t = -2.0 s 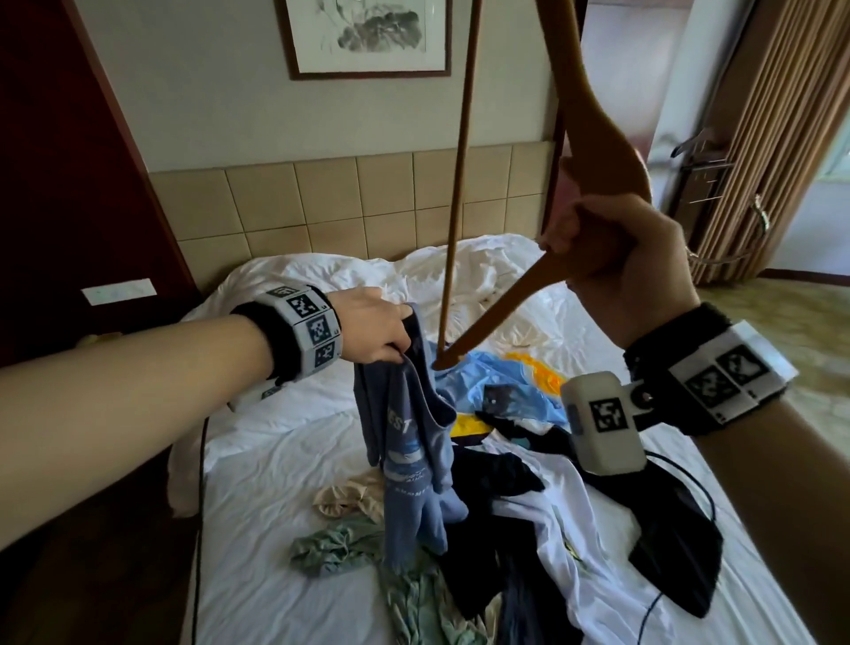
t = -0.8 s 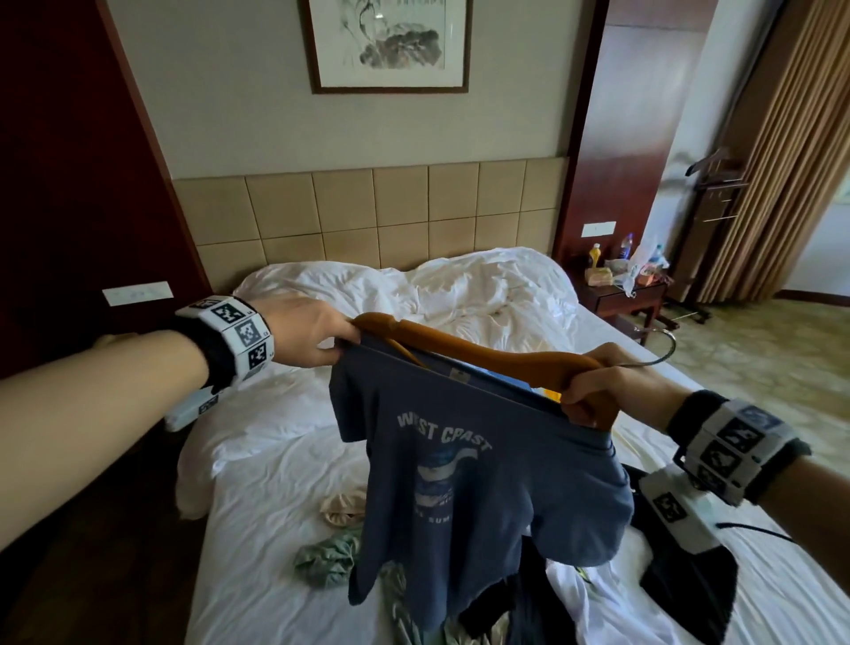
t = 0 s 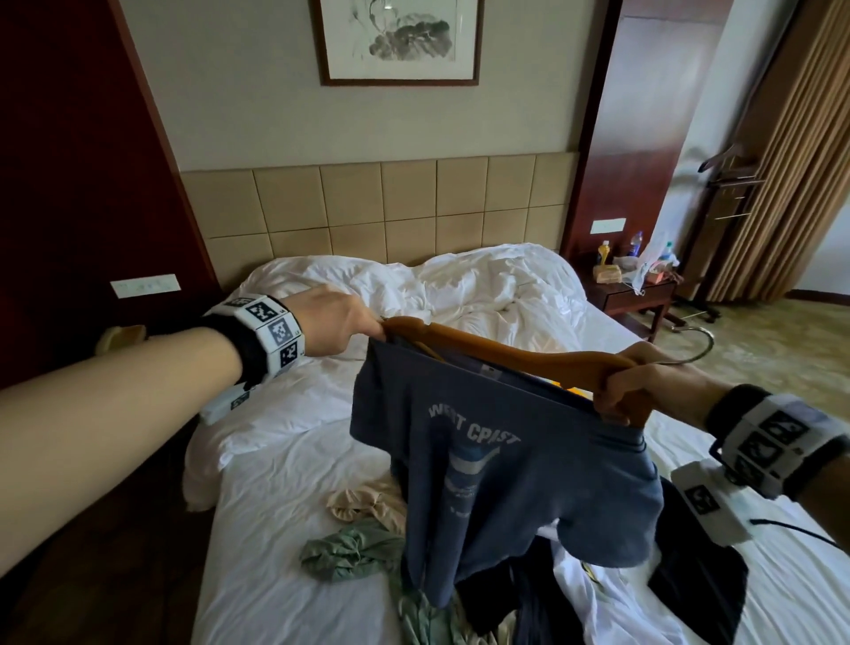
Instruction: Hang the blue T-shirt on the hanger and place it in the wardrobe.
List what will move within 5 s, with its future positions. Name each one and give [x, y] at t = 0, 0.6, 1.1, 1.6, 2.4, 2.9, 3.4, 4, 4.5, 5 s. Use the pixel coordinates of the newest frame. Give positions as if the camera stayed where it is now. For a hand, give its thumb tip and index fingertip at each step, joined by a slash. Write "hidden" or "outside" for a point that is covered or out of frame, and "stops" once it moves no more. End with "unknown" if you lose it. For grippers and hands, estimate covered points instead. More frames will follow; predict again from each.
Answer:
blue printed T-shirt: [491, 465] [504, 477] [483, 490] [447, 493] outside hidden hidden hidden hidden hidden
wooden hanger: [584, 370] [552, 340] [493, 325] [459, 290] [364, 433] hidden hidden hidden hidden hidden
left hand: [348, 319]/[398, 335] [437, 366]/[435, 371] [460, 360]/[449, 342] [410, 333]/[391, 314] [318, 452]/[293, 412] unknown
right hand: [604, 409]/[614, 414] [554, 362]/[570, 369] [498, 351]/[496, 340] [556, 377]/[560, 373] [498, 584]/[533, 580] unknown

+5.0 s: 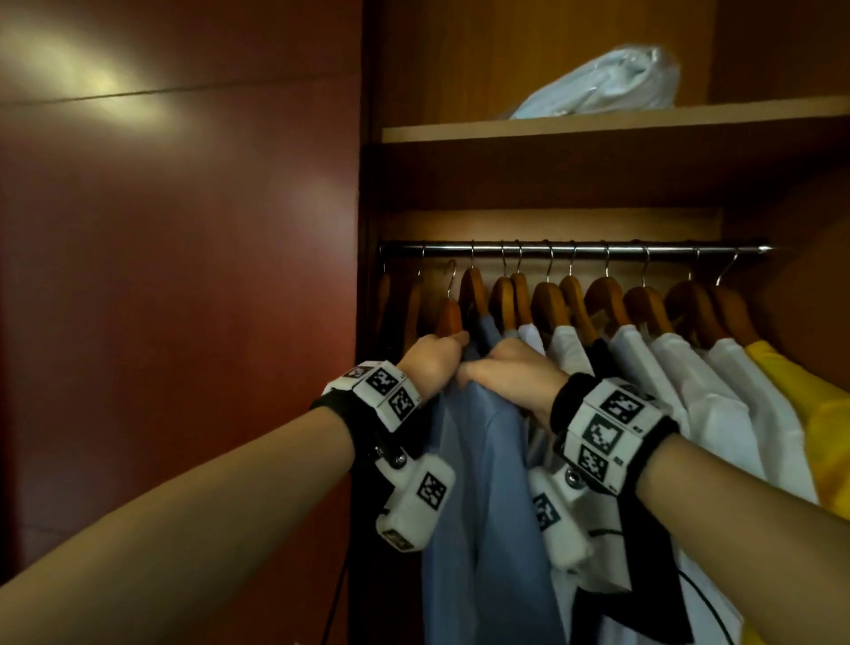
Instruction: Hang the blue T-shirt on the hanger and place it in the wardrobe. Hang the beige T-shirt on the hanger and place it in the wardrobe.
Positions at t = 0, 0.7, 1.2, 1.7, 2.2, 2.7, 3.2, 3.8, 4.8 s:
blue printed T-shirt: [485, 512] [454, 434] [450, 465] [428, 426] [428, 426] [428, 426] hidden hidden hidden
wooden hanger: [449, 319] [444, 288] [449, 297] [449, 297] [449, 297] hidden hidden hidden hidden
left hand: [469, 332]/[465, 356] [454, 309]/[464, 309] [447, 392]/[459, 348] [480, 455]/[466, 429] [506, 576]/[487, 571] outside unknown
right hand: [455, 380]/[468, 384] [446, 314]/[449, 317] [480, 385]/[475, 364] [495, 486]/[478, 468] [516, 600]/[539, 607] outside unknown

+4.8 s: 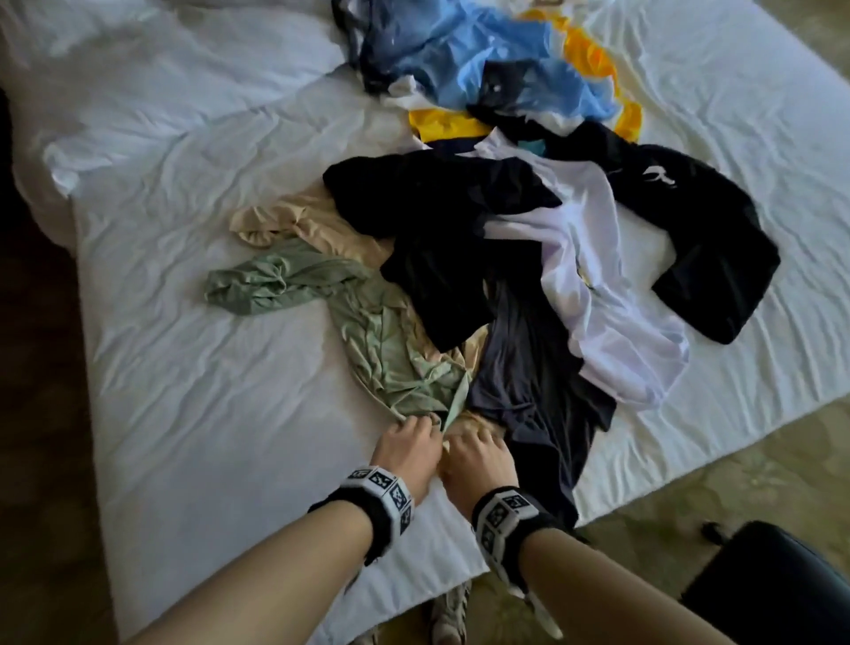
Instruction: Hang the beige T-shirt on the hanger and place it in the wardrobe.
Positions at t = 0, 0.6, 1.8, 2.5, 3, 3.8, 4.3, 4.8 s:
left hand: [418, 460]/[433, 431] [402, 442]/[405, 444] unknown
right hand: [448, 461]/[449, 438] [469, 393]/[474, 400] unknown

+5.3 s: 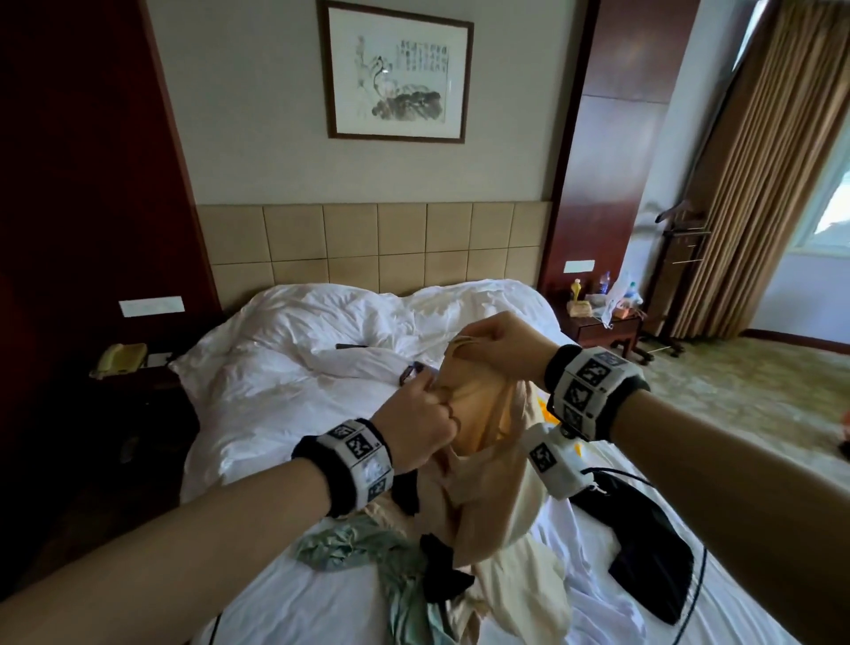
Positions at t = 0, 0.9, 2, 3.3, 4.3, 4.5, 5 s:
beige T-shirt: [491, 465] [391, 490] hidden hidden hidden hidden hidden
left hand: [414, 438]/[426, 441] [315, 430]/[261, 443] unknown
right hand: [454, 343]/[449, 351] [398, 408]/[433, 409] unknown

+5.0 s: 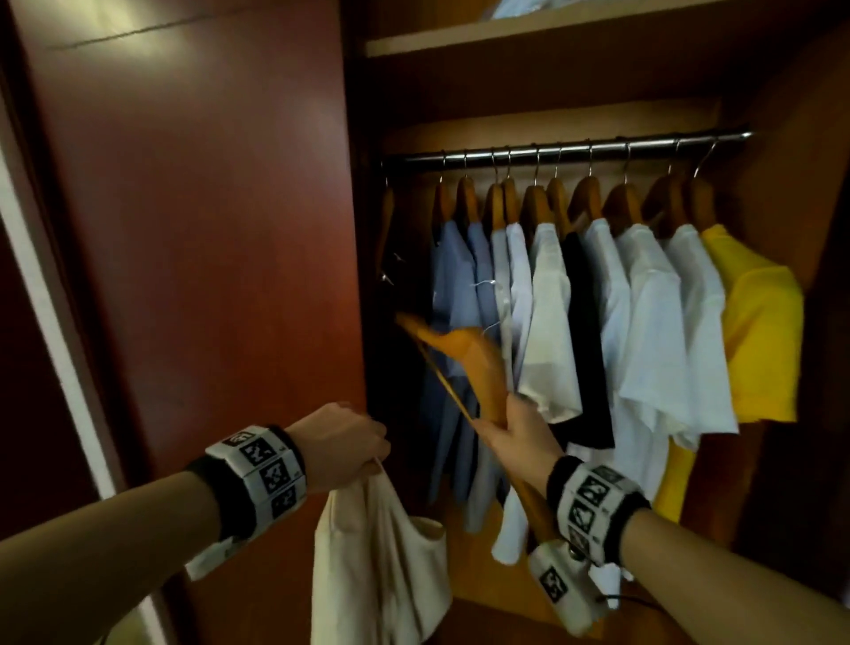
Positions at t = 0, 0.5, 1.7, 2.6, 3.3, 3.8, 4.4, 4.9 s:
beige T-shirt: [376, 565] outside [385, 614] outside outside [443, 616] [442, 606] [444, 618]
wooden hanger: [478, 362] [539, 419] [489, 507] [488, 490] [456, 421] [420, 384] [433, 380] [459, 384]
left hand: [381, 465]/[380, 461] [375, 479]/[374, 477] [291, 463]/[298, 454] [364, 501]/[370, 486] [422, 455]/[409, 430] [391, 424]/[379, 407] [403, 415]/[392, 393] [427, 421]/[411, 383]
right hand: [474, 421]/[485, 421] [547, 372]/[527, 403] [492, 479]/[506, 547] [458, 450]/[482, 484] [553, 516]/[545, 489] [641, 548]/[622, 495] [574, 476]/[558, 411] [493, 438]/[515, 441]

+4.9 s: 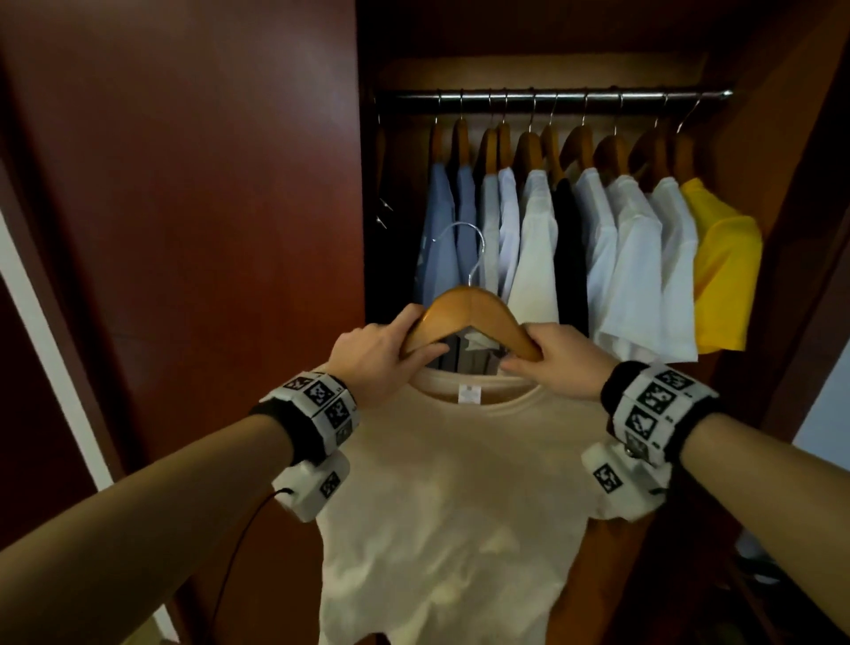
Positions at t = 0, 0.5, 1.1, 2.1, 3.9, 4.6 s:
beige T-shirt: [458, 505] [480, 508] [508, 493] [526, 487] [401, 247] [399, 250]
wooden hanger: [469, 311] [467, 316] [477, 318] [493, 278] [389, 130] [383, 147]
left hand: [442, 342]/[423, 311] [443, 346]/[426, 314] [513, 317]/[514, 332] [500, 296]/[489, 299] [407, 188]/[431, 213] [377, 310]/[372, 304]
right hand: [498, 360]/[519, 361] [472, 352]/[479, 325] [507, 356]/[489, 338] [500, 404]/[527, 400] [384, 176]/[396, 177] [348, 369]/[376, 346]

